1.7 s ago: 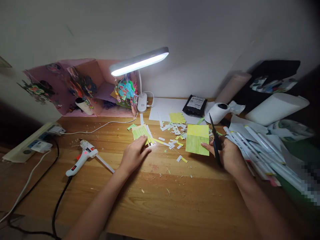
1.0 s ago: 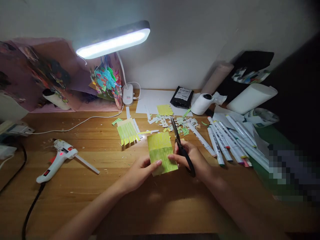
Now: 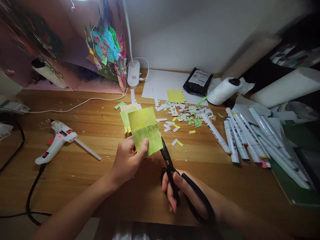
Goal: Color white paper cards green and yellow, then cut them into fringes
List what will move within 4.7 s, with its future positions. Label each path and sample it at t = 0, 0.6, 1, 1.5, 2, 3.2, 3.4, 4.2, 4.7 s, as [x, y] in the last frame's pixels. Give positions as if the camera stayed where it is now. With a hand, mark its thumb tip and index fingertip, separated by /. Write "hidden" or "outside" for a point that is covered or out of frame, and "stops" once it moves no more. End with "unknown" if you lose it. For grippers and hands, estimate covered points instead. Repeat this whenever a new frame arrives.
black scissors: [170, 168] [170, 168] [169, 166] [170, 166] [171, 165] [176, 166] [179, 170] [180, 165] [182, 165]
green and yellow paper card: [145, 131] [145, 132] [145, 131] [149, 133] [152, 135] [158, 142] [160, 147] [162, 149] [165, 149]
left hand: [147, 141]/[144, 153] [148, 140]/[147, 151] [149, 139]/[149, 148] [152, 142]/[151, 152] [155, 144]/[155, 151] [162, 151]/[166, 158] [164, 155]/[166, 164] [165, 158]/[169, 164] [168, 159]/[171, 165]
right hand: [174, 172]/[164, 192] [172, 172]/[165, 191] [176, 174]/[167, 191] [173, 172]/[168, 188] [172, 170]/[165, 187] [176, 169]/[171, 192] [183, 170]/[168, 195] [184, 167]/[178, 200] [185, 164]/[177, 197]

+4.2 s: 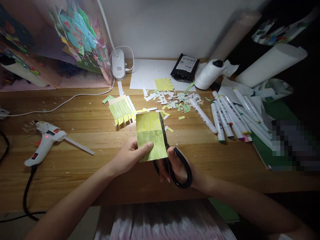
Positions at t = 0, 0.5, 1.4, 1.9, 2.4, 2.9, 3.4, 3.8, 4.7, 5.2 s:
black scissors: [168, 148] [170, 147] [156, 158] [158, 157] [157, 156] [158, 155] [155, 152] [158, 156] [159, 153] [158, 153]
green and yellow paper card: [151, 135] [154, 136] [128, 117] [133, 121] [134, 122] [135, 121] [135, 120] [136, 122] [133, 123] [133, 123]
left hand: [154, 143]/[158, 149] [156, 144]/[161, 149] [132, 126]/[129, 137] [138, 130]/[133, 141] [140, 130]/[137, 140] [141, 130]/[137, 136] [141, 128]/[140, 135] [141, 129]/[142, 136] [140, 129]/[141, 140] [139, 129]/[140, 140]
right hand: [170, 148]/[168, 179] [172, 145]/[167, 176] [163, 163]/[155, 184] [163, 160]/[156, 179] [162, 159]/[156, 178] [163, 148]/[157, 175] [159, 144]/[155, 174] [162, 156]/[155, 177] [166, 157]/[157, 177] [164, 157]/[159, 178]

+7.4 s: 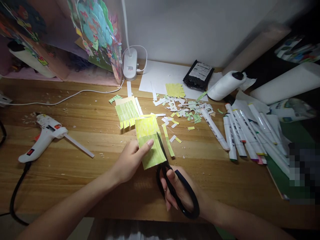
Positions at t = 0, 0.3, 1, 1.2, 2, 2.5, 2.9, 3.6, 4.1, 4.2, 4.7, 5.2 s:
black scissors: [167, 167] [167, 173] [169, 173] [170, 174] [173, 172] [176, 160] [181, 152] [165, 167] stops
green and yellow paper card: [150, 141] [151, 150] [153, 151] [155, 155] [158, 158] [157, 155] [158, 135] [149, 127] stops
left hand: [154, 141]/[155, 153] [150, 138]/[149, 154] [154, 140]/[153, 156] [156, 144]/[158, 160] [160, 147]/[161, 162] [159, 145]/[160, 159] [160, 151]/[152, 167] [153, 144]/[147, 158] [152, 143]/[145, 158] [153, 144]/[146, 158] [154, 143]/[146, 157] [155, 143]/[147, 157]
right hand: [169, 170]/[162, 187] [174, 173]/[158, 195] [171, 172]/[161, 194] [176, 171]/[164, 200] [174, 169]/[166, 201] [162, 173]/[169, 195] [181, 156]/[169, 176] [173, 179]/[159, 195] [174, 176]/[161, 195] [174, 176]/[162, 195] stops

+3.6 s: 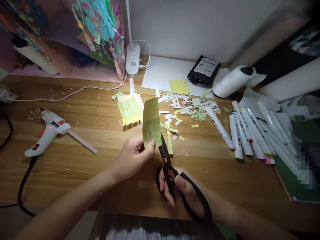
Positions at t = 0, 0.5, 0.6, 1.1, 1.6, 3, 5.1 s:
black scissors: [167, 165] [167, 165] [168, 165] [168, 164] [167, 165] [168, 169] [177, 173]
green and yellow paper card: [151, 123] [150, 122] [151, 123] [150, 124] [150, 123] [153, 142] [164, 157]
left hand: [155, 141]/[149, 155] [154, 140]/[147, 154] [155, 141]/[148, 155] [156, 140]/[148, 154] [158, 140]/[150, 154] [149, 135]/[144, 151] [162, 147]/[156, 166]
right hand: [176, 176]/[161, 192] [176, 174]/[163, 192] [176, 174]/[164, 192] [176, 175]/[167, 192] [176, 176]/[166, 191] [176, 177]/[163, 194] [186, 172]/[170, 198]

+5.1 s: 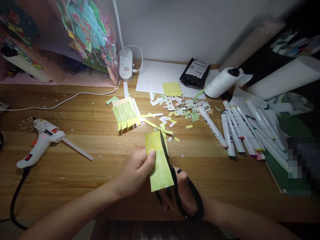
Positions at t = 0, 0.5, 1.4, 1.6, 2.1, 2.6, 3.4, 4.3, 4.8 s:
black scissors: [173, 175] [172, 171] [170, 160] [162, 168] stops
green and yellow paper card: [159, 160] [160, 161] [143, 127] [136, 122] [144, 128] [144, 128] [148, 132] [149, 143] [152, 146]
left hand: [156, 150]/[152, 169] [159, 151]/[154, 170] [149, 142]/[143, 157] [144, 137]/[139, 150] [149, 143]/[142, 154] [150, 143]/[142, 155] [156, 146]/[150, 160] [148, 140]/[142, 156] [152, 142]/[149, 158]
right hand: [180, 174]/[168, 201] [176, 171]/[165, 195] [179, 166]/[160, 180] [177, 178]/[156, 193] [173, 180]/[158, 196] [170, 182]/[161, 195] [170, 178]/[162, 192] [170, 179]/[160, 194] [174, 175]/[163, 197]

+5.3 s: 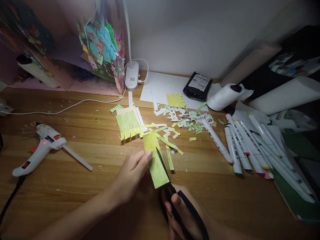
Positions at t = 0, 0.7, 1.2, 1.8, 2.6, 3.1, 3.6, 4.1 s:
black scissors: [169, 187] [171, 192] [173, 191] [174, 188] [187, 160] [167, 186] stops
green and yellow paper card: [155, 159] [157, 167] [161, 173] [163, 175] [167, 157] [146, 134] [151, 138] [151, 138]
left hand: [153, 152]/[146, 169] [154, 154]/[150, 169] [159, 159]/[152, 176] [163, 159]/[158, 175] [169, 170]/[164, 187] [151, 150]/[147, 162] [156, 155]/[150, 168] [156, 155]/[152, 168]

